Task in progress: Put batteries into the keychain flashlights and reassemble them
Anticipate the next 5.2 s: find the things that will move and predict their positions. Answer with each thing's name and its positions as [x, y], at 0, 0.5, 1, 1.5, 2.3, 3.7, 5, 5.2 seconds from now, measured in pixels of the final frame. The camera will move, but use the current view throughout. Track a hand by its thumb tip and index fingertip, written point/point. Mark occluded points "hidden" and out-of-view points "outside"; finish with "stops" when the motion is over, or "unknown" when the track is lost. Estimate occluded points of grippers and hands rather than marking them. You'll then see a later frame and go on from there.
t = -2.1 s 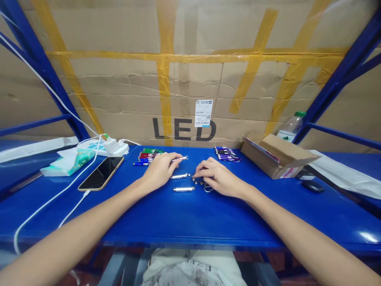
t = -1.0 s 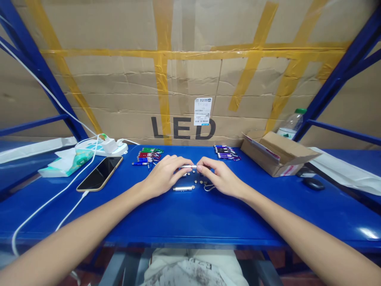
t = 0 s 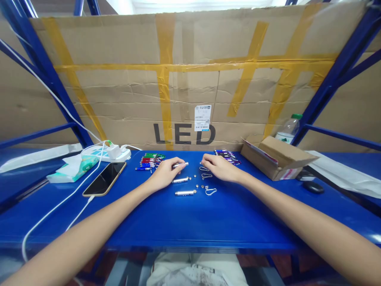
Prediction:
silver keychain flashlight: [185, 193] [185, 193] [185, 193] [185, 193] [185, 193] [187, 193] [178, 164] [176, 163]
left hand: [187, 164]/[186, 166] [186, 169]/[187, 169] [184, 168]/[184, 169] [181, 168]/[180, 168] [186, 171]/[186, 174] [193, 187]/[189, 188] [183, 166]/[181, 164] [182, 165]/[184, 159]
right hand: [201, 160]/[205, 167] [201, 166]/[206, 171] [201, 168]/[205, 173] [202, 163]/[205, 168] [202, 162]/[202, 165] [202, 162]/[202, 167] [201, 170]/[204, 174] [200, 171]/[203, 176]

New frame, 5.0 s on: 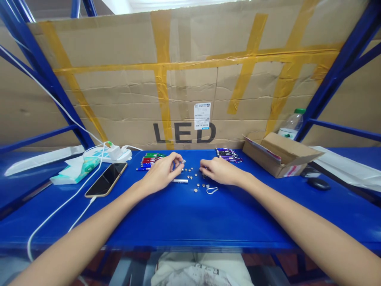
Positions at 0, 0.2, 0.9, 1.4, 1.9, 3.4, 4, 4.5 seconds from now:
silver keychain flashlight: [178, 163] [176, 162] [182, 166] [181, 167] [181, 167] [181, 171] stops
left hand: [183, 166]/[181, 163] [182, 164]/[184, 158] [188, 164]/[188, 163] [187, 159]/[188, 162] [188, 160]/[188, 162] [192, 176]/[187, 171] [190, 174]/[188, 172] [191, 176]/[190, 174]
right hand: [201, 169]/[204, 173] [201, 170]/[204, 174] [201, 170]/[203, 174] [201, 170]/[205, 174] [201, 170]/[205, 174] [198, 186]/[197, 185] [198, 191]/[196, 191] [199, 191]/[196, 192]

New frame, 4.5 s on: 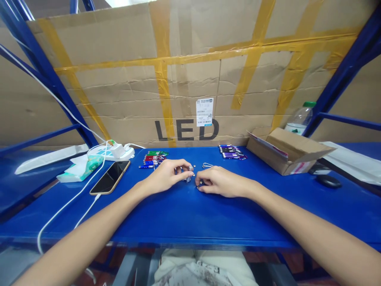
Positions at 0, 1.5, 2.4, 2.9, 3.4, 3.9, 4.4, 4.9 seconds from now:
silver keychain flashlight: [186, 171] [188, 173] [187, 173] [187, 175] [188, 176] [193, 180] stops
button battery: [198, 188] [198, 188] [198, 188] [198, 190] [200, 183] [197, 177] stops
left hand: [194, 173]/[193, 172] [194, 177]/[193, 174] [194, 178]/[193, 176] [194, 183]/[193, 178] [194, 183]/[193, 183] [199, 185]/[198, 187] stops
right hand: [202, 189]/[199, 189] [204, 187]/[204, 190] [204, 184]/[201, 183] [201, 193]/[201, 188] [204, 184]/[203, 182] [200, 179]/[195, 172] stops

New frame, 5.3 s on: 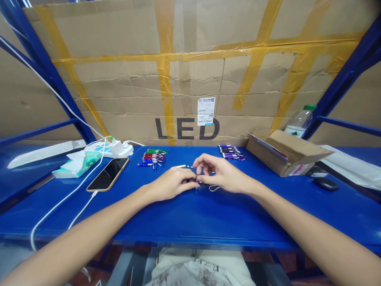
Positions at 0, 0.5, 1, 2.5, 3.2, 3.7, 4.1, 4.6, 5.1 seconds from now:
button battery: hidden [206, 182] [206, 181] [197, 178] hidden hidden hidden hidden hidden
right hand: [198, 179]/[195, 169] [201, 171]/[197, 166] [211, 179]/[205, 178] [199, 179]/[192, 171] [204, 182]/[202, 182] [204, 185]/[205, 186] [202, 183]/[205, 186] [199, 179]/[203, 185] [199, 178]/[203, 184]

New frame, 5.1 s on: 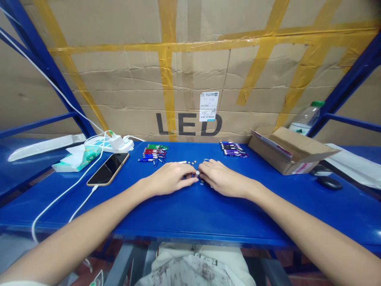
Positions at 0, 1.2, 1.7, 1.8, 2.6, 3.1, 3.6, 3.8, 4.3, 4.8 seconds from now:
button battery: [202, 184] [204, 182] [200, 170] [199, 171] [198, 173] [198, 174] hidden hidden hidden hidden
left hand: [197, 179]/[196, 179] [198, 180]/[196, 181] [197, 179]/[194, 181] [197, 179]/[193, 182] [197, 180]/[192, 182] [198, 180]/[194, 182] [198, 174]/[193, 179] [198, 172]/[193, 177] stops
right hand: [200, 174]/[204, 180] [209, 184]/[206, 183] [204, 172]/[205, 171] [203, 173]/[203, 171] [201, 173]/[200, 175] [200, 175]/[199, 176] [200, 168]/[200, 169] [200, 166]/[200, 168] stops

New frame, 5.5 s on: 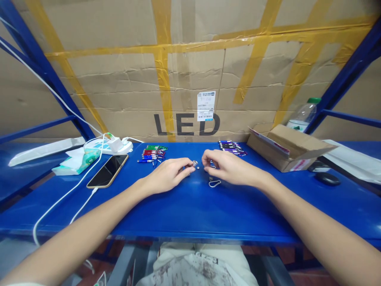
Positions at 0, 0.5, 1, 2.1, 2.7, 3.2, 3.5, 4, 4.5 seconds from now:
flashlight end cap: [211, 179] [209, 176] [202, 163] [197, 165] [197, 166] [197, 162] [197, 162] [197, 165] [197, 167]
right hand: [207, 168]/[206, 168] [212, 178]/[209, 179] [201, 161]/[201, 161] [199, 163]/[199, 163] [197, 169]/[203, 165] [196, 161]/[200, 162] [197, 160]/[200, 165] [194, 162]/[202, 169] [193, 162]/[203, 170]

